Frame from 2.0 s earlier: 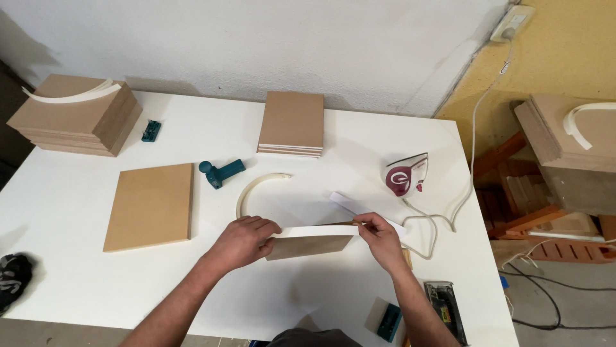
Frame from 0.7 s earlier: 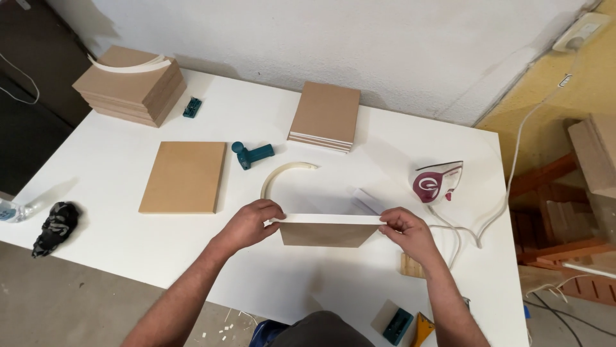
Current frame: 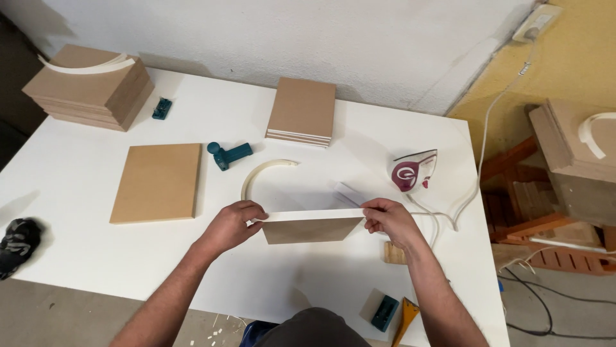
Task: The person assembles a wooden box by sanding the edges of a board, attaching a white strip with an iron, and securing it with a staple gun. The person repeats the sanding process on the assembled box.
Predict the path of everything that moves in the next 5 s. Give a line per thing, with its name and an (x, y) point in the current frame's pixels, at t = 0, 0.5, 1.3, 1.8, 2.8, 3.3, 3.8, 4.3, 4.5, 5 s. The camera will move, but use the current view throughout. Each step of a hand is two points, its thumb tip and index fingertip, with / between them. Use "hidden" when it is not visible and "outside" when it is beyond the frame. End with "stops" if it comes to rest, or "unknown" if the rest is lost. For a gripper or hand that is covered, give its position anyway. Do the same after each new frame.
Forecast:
white edge banding strip: (313, 214) (314, 213) (314, 216) (306, 216) (300, 215) (296, 212) (296, 212) (292, 212) (292, 213) (263, 217)
folded white paper strip: (350, 195) (350, 195) (350, 195) (350, 195) (350, 195) (368, 202) (358, 181) (370, 208) (364, 206) (350, 208)
left hand: (260, 224)/(264, 219) (263, 224)/(266, 218) (263, 225)/(267, 221) (255, 229)/(261, 221) (306, 235)/(305, 216) (310, 237)/(306, 216) (312, 234)/(307, 213) (311, 233)/(309, 212) (311, 235)/(311, 216) (299, 234)/(296, 216)
right hand: (364, 214)/(362, 208) (364, 208)/(362, 207) (363, 212)/(362, 211) (355, 209)/(356, 209) (346, 208)/(347, 207) (374, 200)/(378, 195) (374, 190)/(372, 188) (375, 211)/(369, 208) (358, 232)/(357, 219) (329, 216)/(320, 213)

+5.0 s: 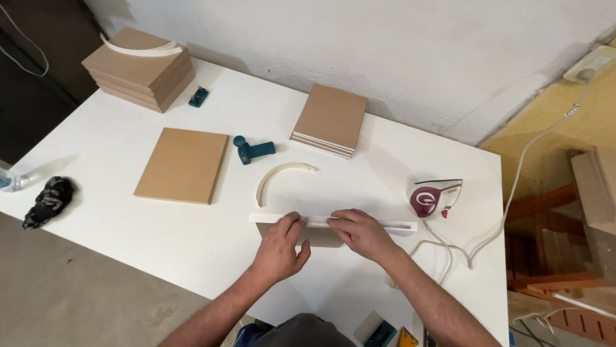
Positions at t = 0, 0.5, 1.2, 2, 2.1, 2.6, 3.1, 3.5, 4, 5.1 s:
brown square MDF board: (306, 235) (287, 237) (288, 240) (308, 239) (313, 240) (317, 238) (318, 241) (316, 241) (315, 240) (302, 240)
white edge banding strip: (271, 218) (258, 219) hidden hidden hidden hidden hidden hidden hidden hidden
folded white paper strip: (358, 225) (325, 224) (327, 226) (310, 225) (321, 227) (315, 224) (314, 224) (313, 223) (316, 224) (304, 226)
purple and white clothes iron: (433, 199) (433, 199) (433, 199) (433, 199) (433, 199) (433, 200) (425, 185) (406, 222) (387, 231) (383, 232)
left hand: (303, 241)/(304, 222) (236, 217)/(247, 210) (262, 228)/(269, 228) (290, 235)/(293, 226) (315, 238)/(319, 231) (318, 232)/(323, 232) (320, 230)/(327, 227) (323, 229)/(331, 225) (324, 229)/(327, 224) (262, 232)/(267, 222)
right hand: (336, 229)/(328, 224) (298, 228)/(290, 223) (294, 231)/(288, 227) (352, 234)/(346, 228) (350, 234)/(346, 228) (426, 218)/(426, 219) (426, 197)/(432, 194) (408, 208)/(423, 217) (380, 216)/(401, 222) (374, 222)/(398, 222)

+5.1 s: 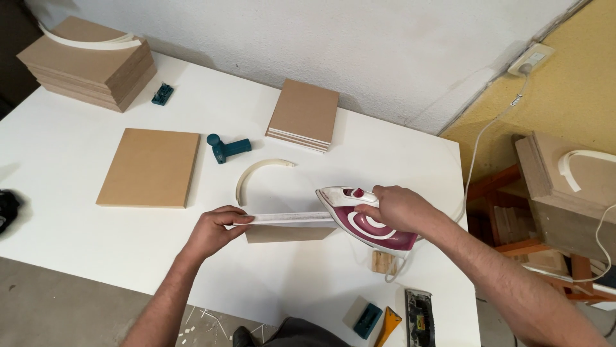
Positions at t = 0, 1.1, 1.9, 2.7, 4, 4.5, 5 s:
brown square MDF board: (289, 233) (283, 235) (276, 236) (268, 237) (274, 236) (287, 233) (288, 233)
folded white paper strip: (291, 220) (285, 219) (266, 219) (249, 218) (254, 216) (285, 216) (287, 216)
purple and white clothes iron: (368, 218) (343, 220) (305, 225) (280, 227) (292, 227) (358, 223) (371, 223)
right hand: (360, 209)/(380, 207) (336, 208)/(357, 206) (297, 210)/(321, 207) (271, 210)/(297, 204) (282, 211)/(307, 203) (343, 209)/(367, 206) (355, 211)/(378, 209)

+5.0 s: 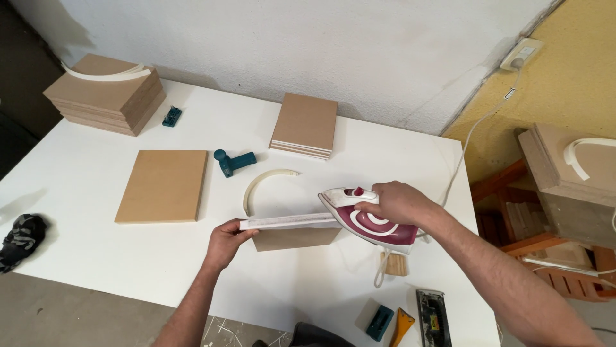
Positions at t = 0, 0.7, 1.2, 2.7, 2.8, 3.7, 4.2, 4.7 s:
brown square MDF board: (295, 238) (281, 241) (276, 245) (293, 239) (294, 237) (299, 234) stops
folded white paper strip: (294, 222) (260, 223) (246, 225) (293, 221) (294, 220) (294, 219) (292, 222) (347, 207)
purple and white clothes iron: (369, 218) (301, 224) (267, 228) (359, 218) (366, 217) (401, 184) stops
right hand: (355, 209)/(378, 207) (287, 214)/(311, 206) (253, 219)/(278, 208) (344, 210)/(367, 203) (352, 208)/(374, 202) (399, 196)/(407, 201) (367, 223)/(373, 219) (380, 217)/(384, 220)

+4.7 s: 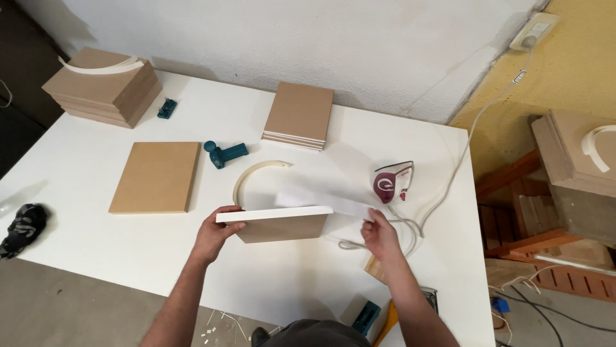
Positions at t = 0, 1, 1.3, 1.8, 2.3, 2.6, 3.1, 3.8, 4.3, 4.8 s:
white edge banding strip: (275, 213) (275, 210) (278, 213) (276, 216) (249, 218) (255, 218) (267, 217) (275, 214) (249, 218) (240, 225)
small wooden block: (375, 269) (377, 256) (351, 204) (317, 205) (236, 209) (212, 214) (279, 215) (326, 206) (250, 215) (227, 225)
left hand: (243, 231)/(236, 209) (256, 229)/(244, 205) (261, 227)/(253, 222) (260, 227)/(253, 222) (268, 229)/(262, 223) (267, 227)/(262, 219) (262, 230)/(257, 226) (260, 227)/(253, 222) (263, 232)/(257, 226) (261, 231)/(257, 219)
right hand: (368, 212)/(372, 214) (375, 271)/(384, 250) (349, 225)/(348, 193) (323, 224)/(316, 196) (244, 227)/(244, 201) (218, 234)/(223, 202) (288, 229)/(286, 203) (331, 223)/(325, 199) (258, 231)/(255, 206) (233, 238)/(233, 210)

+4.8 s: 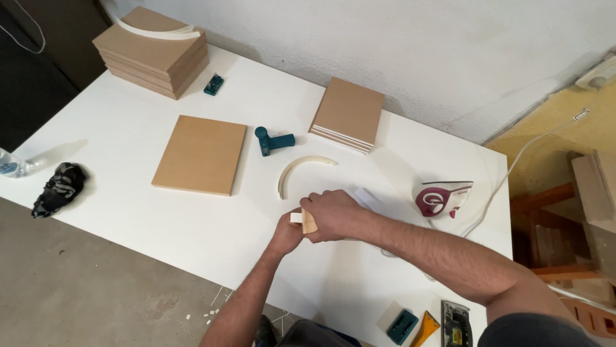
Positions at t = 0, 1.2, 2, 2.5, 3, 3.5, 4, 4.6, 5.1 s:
brown square MDF board: (337, 238) (343, 224) (344, 225) (336, 226) (333, 212) (342, 219) (333, 227) (336, 228) (339, 226)
white edge banding strip: (296, 218) (336, 209) (339, 209) (338, 215) (346, 222) (345, 224) (337, 215) (323, 208) (310, 202)
small wooden block: (309, 221) (407, 277) (415, 281) stops
small teal rectangular edge trimmer: (402, 326) (402, 326) (385, 254) stops
teal end cutter with handle and knob: (272, 142) (272, 142) (272, 142) (272, 142) (272, 143) (290, 133) (391, 186) (395, 211) (384, 207)
left hand: (319, 227)/(314, 214) (321, 218)/(313, 211) (318, 221)/(313, 213) (275, 174)/(269, 176) (259, 136)/(254, 125) (284, 146)/(280, 143) (391, 196)/(374, 194) (397, 222)/(382, 207) (374, 215)/(367, 203)
right hand: (311, 233)/(307, 204) (396, 286)/(410, 267) (375, 258)/(390, 248) (365, 228)/(382, 240) (371, 221)/(365, 220) (367, 228)/(366, 225) (364, 230)/(364, 224) (360, 228)/(360, 222) (386, 225)/(412, 193)

